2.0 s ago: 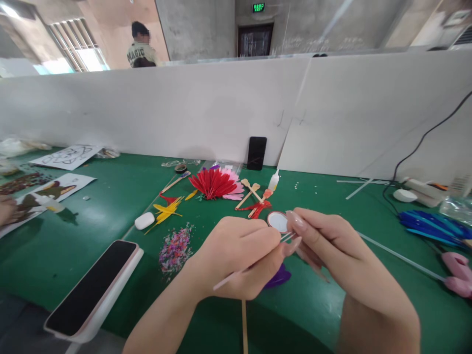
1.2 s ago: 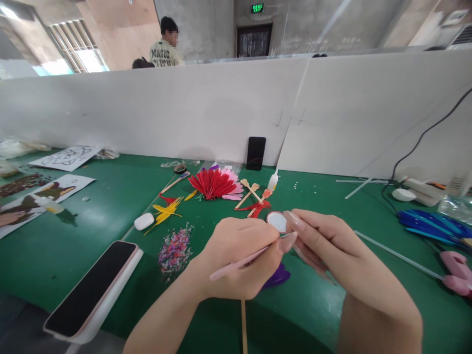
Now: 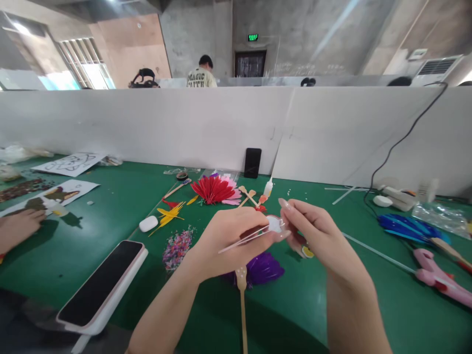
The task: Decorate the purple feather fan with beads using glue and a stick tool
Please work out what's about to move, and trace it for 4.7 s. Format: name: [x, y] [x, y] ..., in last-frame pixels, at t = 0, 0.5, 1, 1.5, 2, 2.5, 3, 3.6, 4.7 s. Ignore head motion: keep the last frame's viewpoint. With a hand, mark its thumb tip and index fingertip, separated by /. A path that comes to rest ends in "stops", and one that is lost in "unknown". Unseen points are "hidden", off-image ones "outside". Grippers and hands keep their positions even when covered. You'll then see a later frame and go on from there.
pink tweezers: [247, 239] [255, 256] [264, 275] [261, 273] [260, 273] [260, 273] [261, 273] [260, 274] [253, 261]
left hand: [278, 236]/[265, 242] [272, 258]/[265, 261] [282, 278]/[271, 271] [272, 262]/[265, 267] [272, 262]/[265, 268] [272, 263]/[266, 268] [273, 263]/[265, 269] [273, 265]/[267, 270] [269, 255]/[266, 266]
right hand: [283, 205]/[289, 231] [275, 238]/[276, 253] [281, 239]/[281, 261] [277, 241]/[277, 263] [275, 242]/[277, 263] [276, 243]/[278, 262] [276, 244]/[278, 262] [277, 246]/[280, 264] [279, 248]/[283, 267]

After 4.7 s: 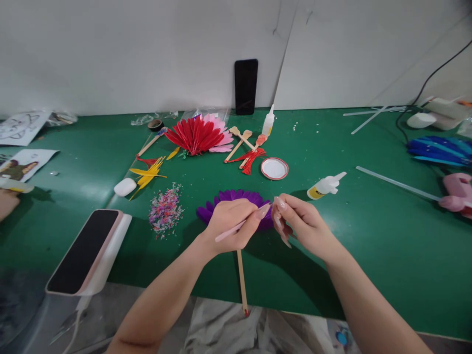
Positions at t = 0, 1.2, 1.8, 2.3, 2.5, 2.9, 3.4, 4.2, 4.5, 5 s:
pink tweezers: [241, 223] [250, 229] [253, 217] [254, 218] [254, 220] [252, 221] [249, 214] [234, 195] [232, 193] [231, 168]
white glue bottle with yellow label: [324, 187] [324, 187] [324, 187] [324, 187] [324, 187] [324, 187] [324, 187] [325, 185] [316, 183] [301, 153]
left hand: [262, 214]/[259, 225] [267, 222]/[259, 227] [271, 221]/[267, 219] [269, 221]/[267, 223] [269, 222]/[266, 226] [270, 222]/[267, 228] [268, 214]/[264, 221] [244, 186]/[248, 202] [240, 182]/[244, 199] [229, 159]/[234, 171]
right hand: [277, 202]/[280, 223] [272, 201]/[276, 219] [273, 201]/[280, 215] [273, 203]/[280, 217] [271, 206]/[279, 219] [274, 206]/[281, 224] [277, 202]/[279, 221] [307, 194]/[309, 184] [304, 183]/[297, 173] [296, 155]/[301, 110]

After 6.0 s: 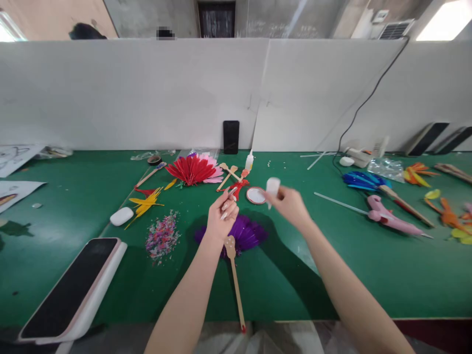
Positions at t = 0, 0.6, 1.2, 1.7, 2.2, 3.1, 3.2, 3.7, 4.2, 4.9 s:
white glue bottle with yellow label: [272, 191] [280, 195] [285, 199] [278, 203] [313, 202] [300, 203] [299, 203] [294, 204] [292, 203] [302, 200]
right hand: [264, 195]/[278, 203] [267, 198]/[273, 209] [270, 202]/[271, 205] [275, 204]/[278, 209] [298, 202]/[292, 198] unknown

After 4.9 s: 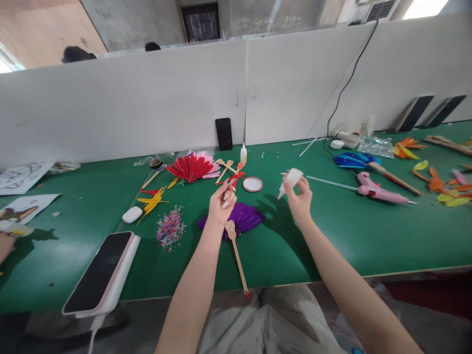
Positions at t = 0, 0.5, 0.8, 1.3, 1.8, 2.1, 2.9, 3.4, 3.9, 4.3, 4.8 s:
white glue bottle with yellow label: [291, 181] [273, 186] [270, 189] [287, 188] [278, 189] [277, 189] [279, 188] [283, 187] [287, 183] [274, 186] [287, 179]
right hand: [281, 183]/[282, 177] [273, 187]/[275, 183] [269, 189]/[275, 187] [274, 187]/[280, 193] [271, 189]/[281, 198] [268, 192]/[280, 200] [270, 189]/[280, 198] [269, 190]/[283, 199] [275, 186]/[281, 193] [268, 191]/[273, 197] [276, 185]/[277, 187]

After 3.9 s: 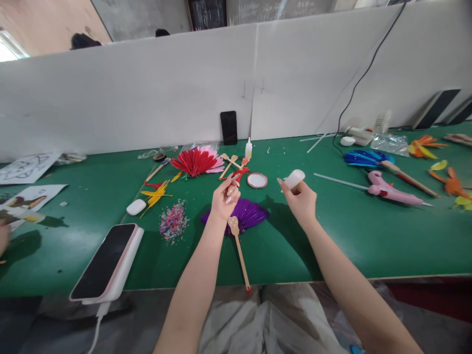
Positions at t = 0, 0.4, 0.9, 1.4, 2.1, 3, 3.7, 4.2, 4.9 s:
pink tweezers: [232, 183] [231, 183] [234, 182] [237, 183] [241, 183] [245, 185] stops
white glue bottle with yellow label: [293, 180] [279, 183] [293, 176] [278, 147] [278, 131] [273, 130] [268, 136] [266, 139] [279, 145]
left hand: [231, 178]/[234, 184] [231, 178]/[235, 184] [235, 179]/[238, 186] [237, 181]/[239, 187] [239, 181]/[242, 187] [244, 183]/[246, 188] stops
right hand: [280, 182]/[286, 190] [272, 188]/[278, 194] [281, 181]/[282, 184] [273, 144]/[266, 143] [300, 99]/[273, 125] [290, 100]/[271, 117] [277, 110]/[266, 118] [262, 119]/[267, 124] [297, 93]/[288, 134]

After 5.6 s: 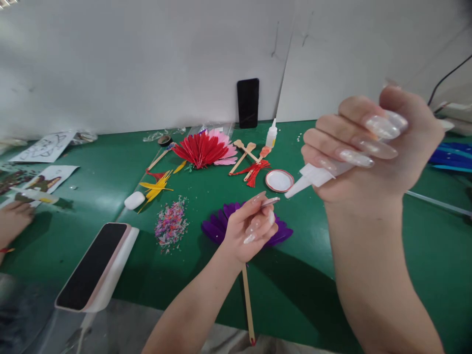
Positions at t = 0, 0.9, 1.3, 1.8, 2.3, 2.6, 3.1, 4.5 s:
pink tweezers: [267, 203] [269, 202] [269, 202] [270, 202] [254, 200] [248, 216] [259, 227] [261, 229]
white glue bottle with yellow label: [336, 162] [325, 168] [326, 168] [342, 160] [377, 183] [393, 193] [350, 180] [332, 200]
left hand: [262, 198]/[263, 212] [264, 201]/[266, 212] [264, 201]/[266, 213] [264, 201]/[266, 212] [264, 195]/[267, 211] [266, 214]/[264, 231] [282, 235]/[270, 249] [282, 232]/[268, 253]
right hand: [364, 60]/[389, 133] [339, 95]/[365, 140] [354, 102]/[345, 137] [387, 83]/[373, 129] unknown

